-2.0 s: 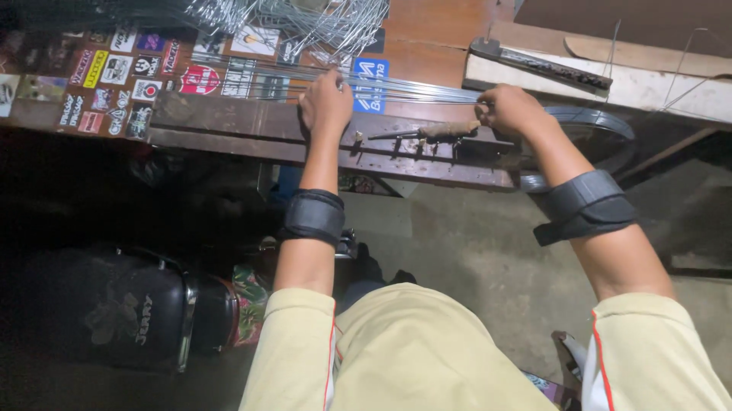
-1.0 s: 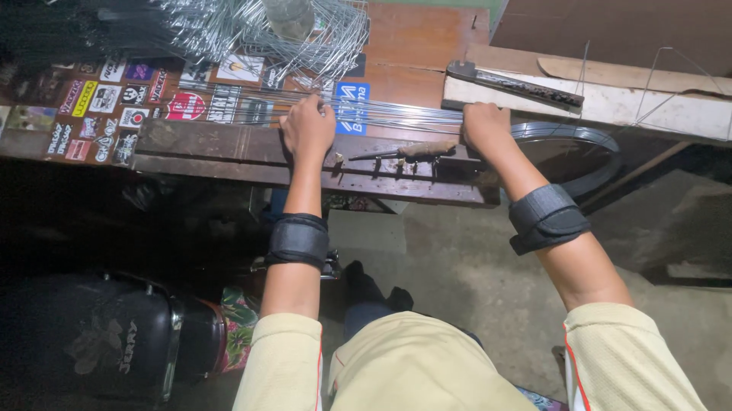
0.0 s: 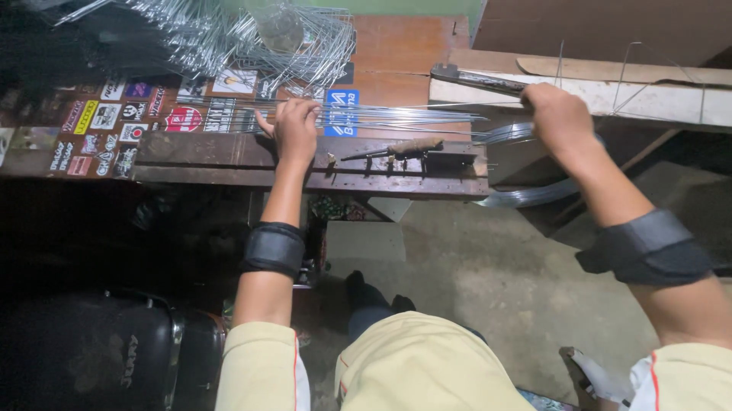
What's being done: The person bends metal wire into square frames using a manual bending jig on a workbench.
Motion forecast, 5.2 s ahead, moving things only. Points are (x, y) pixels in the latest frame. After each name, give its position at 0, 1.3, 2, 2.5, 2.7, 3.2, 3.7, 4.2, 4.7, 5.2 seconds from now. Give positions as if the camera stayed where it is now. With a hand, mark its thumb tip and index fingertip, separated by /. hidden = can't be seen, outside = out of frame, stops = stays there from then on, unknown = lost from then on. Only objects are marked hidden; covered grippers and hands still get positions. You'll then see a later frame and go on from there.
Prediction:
single metal wire: (492, 105) (528, 155) (500, 163) (484, 166) (482, 162) (478, 163) (476, 160) (464, 160) (472, 161) (477, 163)
wooden-handled bending tool: (395, 151) (395, 151) (395, 151) (395, 151) (395, 151) (395, 151) (395, 151) (395, 146) (436, 106) (543, 122)
left hand: (318, 110)/(319, 109) (358, 154)/(358, 151) (352, 168)/(357, 160) (367, 186)/(357, 158) (370, 190)/(356, 158) (372, 193)/(356, 159) (378, 193)/(358, 158) (381, 197)/(357, 156) stops
right hand: (538, 111)/(528, 103) (502, 153)/(521, 159) (497, 164)/(513, 167) (488, 166)/(501, 164) (485, 164)/(498, 161) (484, 154)/(491, 135) (437, 142)/(422, 128) (404, 150)/(398, 140) (454, 109)/(446, 103) (513, 141)/(544, 125)

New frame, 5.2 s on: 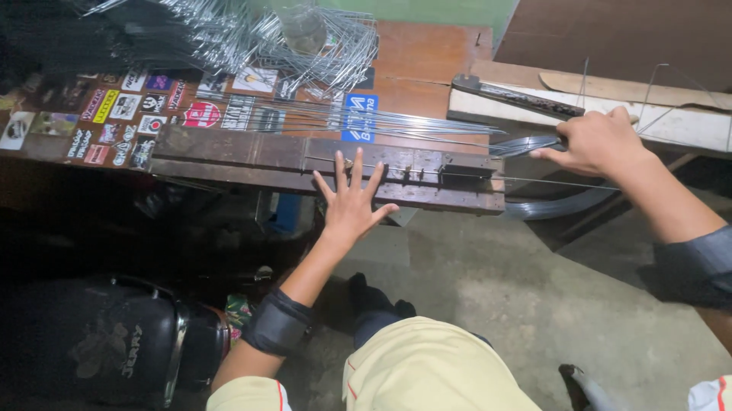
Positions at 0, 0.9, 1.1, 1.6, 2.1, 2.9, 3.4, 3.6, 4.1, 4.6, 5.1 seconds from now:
single metal wire: (498, 177) (496, 177) (497, 176) (495, 177) (493, 175) (495, 182) (497, 193) (495, 196) (490, 193) stops
wooden-handled bending tool: (566, 139) (542, 143) (534, 137) (514, 124) (500, 120) (521, 139) (538, 161) (538, 171) (539, 178) (543, 186) (542, 192)
right hand: (535, 157)/(567, 142) (516, 173)/(557, 153) (509, 170)/(549, 143) (502, 167)/(527, 132) (497, 162)/(511, 126) (505, 164)/(530, 147) (512, 177)/(551, 180) (512, 179)/(550, 185) (512, 180)/(543, 182) (511, 184)/(539, 198) (509, 188)/(534, 204)

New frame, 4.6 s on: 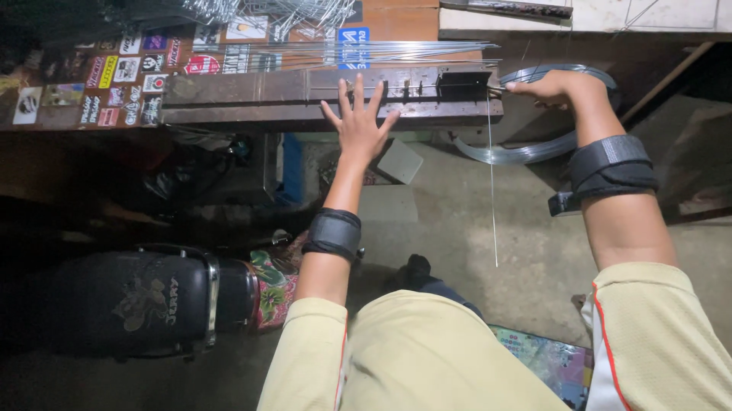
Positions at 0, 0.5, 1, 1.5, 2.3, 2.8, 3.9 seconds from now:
single metal wire: (488, 96) (488, 96) (487, 97) (489, 96) (498, 82) (519, 49) (478, 91)
wooden-handled bending tool: (541, 92) (541, 97) (541, 98) (552, 97) (516, 140) (602, 61) (516, 89)
left hand: (397, 113)/(381, 84) (397, 114)/(382, 85) (398, 114)/(382, 84) (397, 115)/(381, 84) (391, 97)/(377, 62) (426, 74)/(421, 42) (411, 119)/(407, 95)
right hand: (509, 90)/(539, 106) (507, 92)/(534, 112) (507, 93)/(542, 106) (525, 104)/(555, 107) (494, 147)/(488, 145) (583, 43)/(569, 39) (513, 97)/(497, 85)

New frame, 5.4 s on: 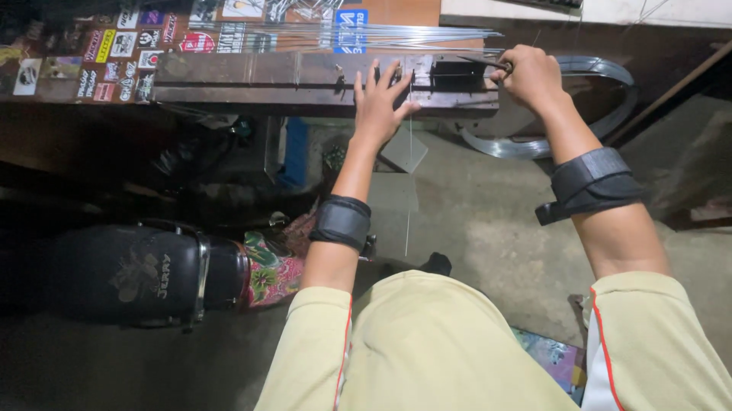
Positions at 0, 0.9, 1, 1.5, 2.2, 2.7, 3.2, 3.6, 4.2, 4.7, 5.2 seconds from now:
wooden-handled bending tool: (507, 67) (570, 47) (568, 46) (532, 30) (519, 13) (514, 10) (510, 8) (514, 13) (531, 51) (543, 85) (546, 97)
left hand: (418, 107)/(410, 77) (413, 101)/(405, 72) (413, 101)/(406, 72) (411, 100)/(404, 69) (405, 113)/(407, 64) stops
right hand: (491, 74)/(501, 66) (522, 66)/(556, 49) (524, 72)/(562, 50) (503, 63)/(543, 36) (503, 53)/(527, 22) (497, 55)/(522, 28) (497, 57)/(520, 29) (496, 56)/(526, 30) (505, 71)/(538, 66) (510, 85)/(538, 97) (510, 88)/(538, 112)

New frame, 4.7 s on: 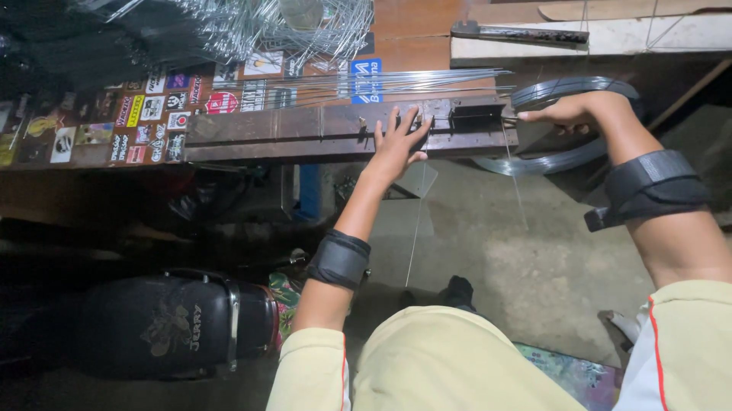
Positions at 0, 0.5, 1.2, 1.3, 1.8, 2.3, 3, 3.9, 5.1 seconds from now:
single metal wire: (456, 116) (458, 117) (458, 119) (456, 118) (459, 113) (464, 111) (438, 95) (401, 152) (398, 155)
wooden-handled bending tool: (555, 115) (559, 126) (579, 117) (574, 119) (511, 143) (528, 116) (520, 91) (501, 88) (515, 82)
left hand: (422, 160)/(430, 122) (424, 159)/(432, 123) (425, 163)/(433, 124) (425, 161)/(432, 123) (427, 153)/(428, 125) (435, 141)/(424, 106) (406, 109)/(405, 95) (396, 151)/(389, 121) (398, 129)/(392, 112)
right hand: (523, 119)/(550, 124) (523, 122)/(552, 139) (527, 117)/(580, 113) (530, 123)/(572, 130) (506, 163)/(503, 165) (512, 131)/(518, 142) (502, 102)/(500, 97) (491, 95)/(499, 93) (505, 93)/(508, 94)

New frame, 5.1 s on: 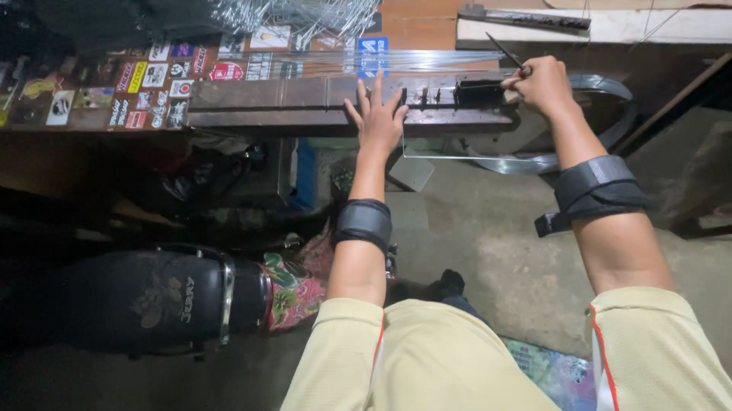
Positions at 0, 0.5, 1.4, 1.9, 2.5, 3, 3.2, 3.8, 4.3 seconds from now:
wooden-handled bending tool: (523, 70) (522, 72) (560, 48) (549, 38) (527, 26) (531, 34) (537, 42) (554, 81) (557, 105)
left hand: (406, 110)/(402, 93) (404, 101)/(401, 84) stops
right hand: (513, 81)/(515, 82) (513, 85)/(512, 81) (531, 74)/(557, 55) (525, 71)/(556, 43) (518, 69)/(536, 30) (517, 68)/(541, 40) (520, 72)/(541, 46) (525, 88)/(548, 93) (522, 99)/(553, 126)

